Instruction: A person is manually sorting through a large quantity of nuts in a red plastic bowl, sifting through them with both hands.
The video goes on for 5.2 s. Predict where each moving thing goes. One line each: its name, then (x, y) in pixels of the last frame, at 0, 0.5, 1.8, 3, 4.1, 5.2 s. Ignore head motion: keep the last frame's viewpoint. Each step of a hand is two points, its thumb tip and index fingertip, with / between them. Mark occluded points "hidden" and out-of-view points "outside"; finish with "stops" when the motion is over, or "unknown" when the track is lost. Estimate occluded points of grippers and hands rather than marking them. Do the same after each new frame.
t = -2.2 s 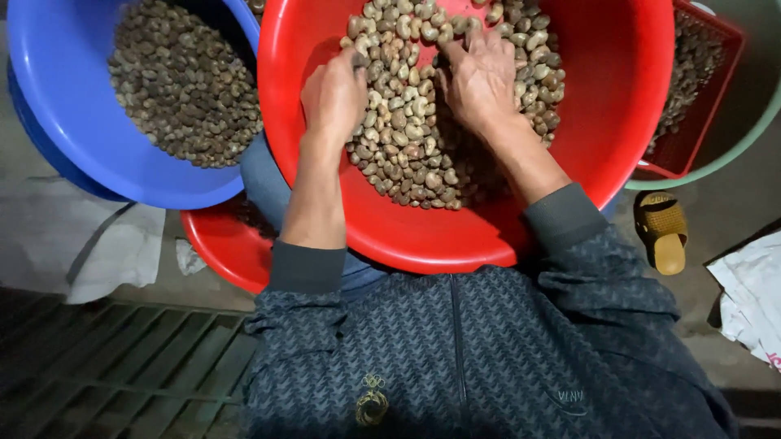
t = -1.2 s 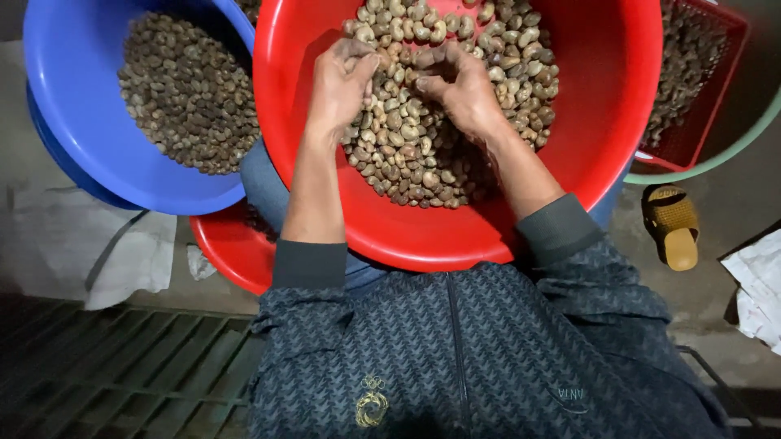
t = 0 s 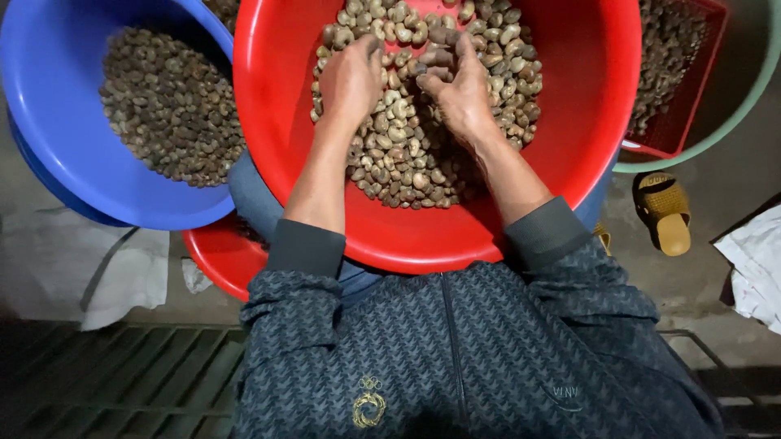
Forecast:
pile of pale unshelled cashew nuts: (425, 105) (425, 105) (436, 100) (427, 104) (425, 105) (446, 83)
left hand: (375, 53)/(378, 46) (407, 62)/(400, 53) (337, 12)/(350, 18) (353, 32)/(361, 26) (370, 39)/(375, 36) (391, 67)/(410, 56)
right hand: (424, 80)/(432, 34) (417, 80)/(436, 15) (383, 88)/(395, 34) (455, 27)/outside (418, 30)/(415, 12) (438, 63)/(400, 75)

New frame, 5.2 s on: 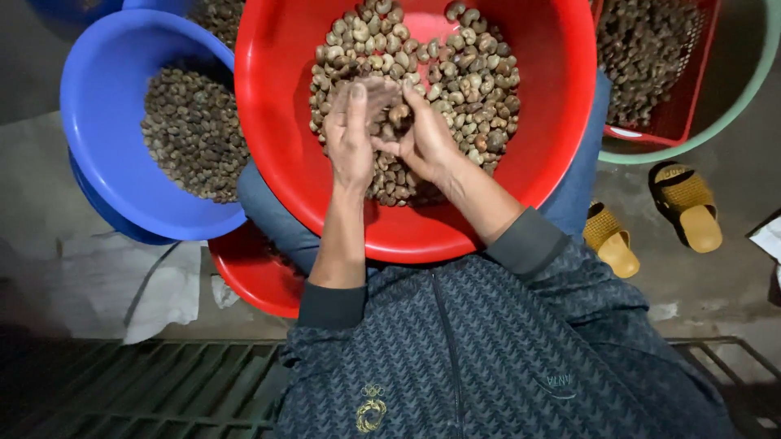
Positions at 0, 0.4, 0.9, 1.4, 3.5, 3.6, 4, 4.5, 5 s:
pile of pale unshelled cashew nuts: (417, 100) (430, 108) (427, 118) (431, 114) (427, 102) (424, 104) (426, 106) stops
handful of dark cashew nuts: (395, 117) (567, 90) (661, 105) hidden hidden hidden hidden hidden hidden
left hand: (360, 91)/(379, 79) (423, 90)/(427, 75) (386, 96)/(411, 54) (448, 89)/(456, 73) (351, 123)/(351, 111) (348, 122)/(348, 107) (330, 117)/(331, 100) (272, 120)/(247, 84) (286, 142)/(266, 104)
right hand: (409, 83)/(379, 96) (598, 43)/(561, 55) (681, 85)/(672, 78) (685, 91)/(678, 78) unknown

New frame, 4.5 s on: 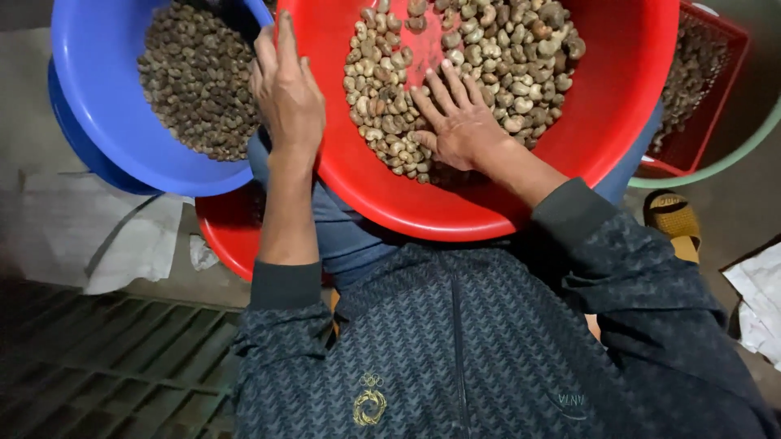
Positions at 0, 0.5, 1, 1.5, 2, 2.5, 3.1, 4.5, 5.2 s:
left hand: (302, 63)/(284, 14) (313, 90)/(303, 40) (385, 102)/(393, 95) (395, 99)/(397, 94) (397, 95)/(403, 84) (392, 77)/(393, 67) (374, 56)/(381, 41) (375, 63)/(389, 21) (372, 59)/(394, 23)
right hand: (417, 133)/(417, 86) (422, 169)/(422, 119) (430, 185)/(427, 136) (438, 189)/(430, 143) (439, 196)/(431, 150) (441, 174)/(438, 136) (397, 112)/(406, 63) (449, 46)/outside (438, 112)/(450, 64)

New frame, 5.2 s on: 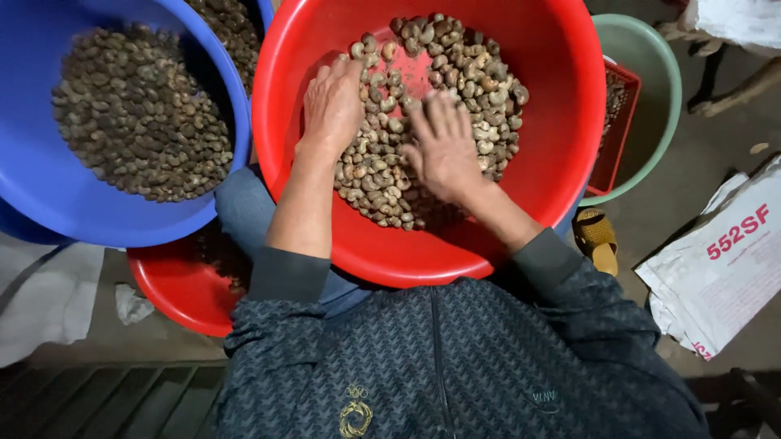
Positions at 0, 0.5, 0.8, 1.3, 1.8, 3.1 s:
left hand: (339, 96)/(360, 63) (341, 94)/(357, 69) (343, 92)/(357, 71) (365, 88)/(374, 80) (417, 98)/(417, 95) (355, 98)/(366, 70)
right hand: (404, 146)/(412, 103) (391, 187)/(385, 149) (437, 102)/(432, 93) (434, 93)/(434, 89) (525, 87)/(505, 97) (413, 171)/(394, 139)

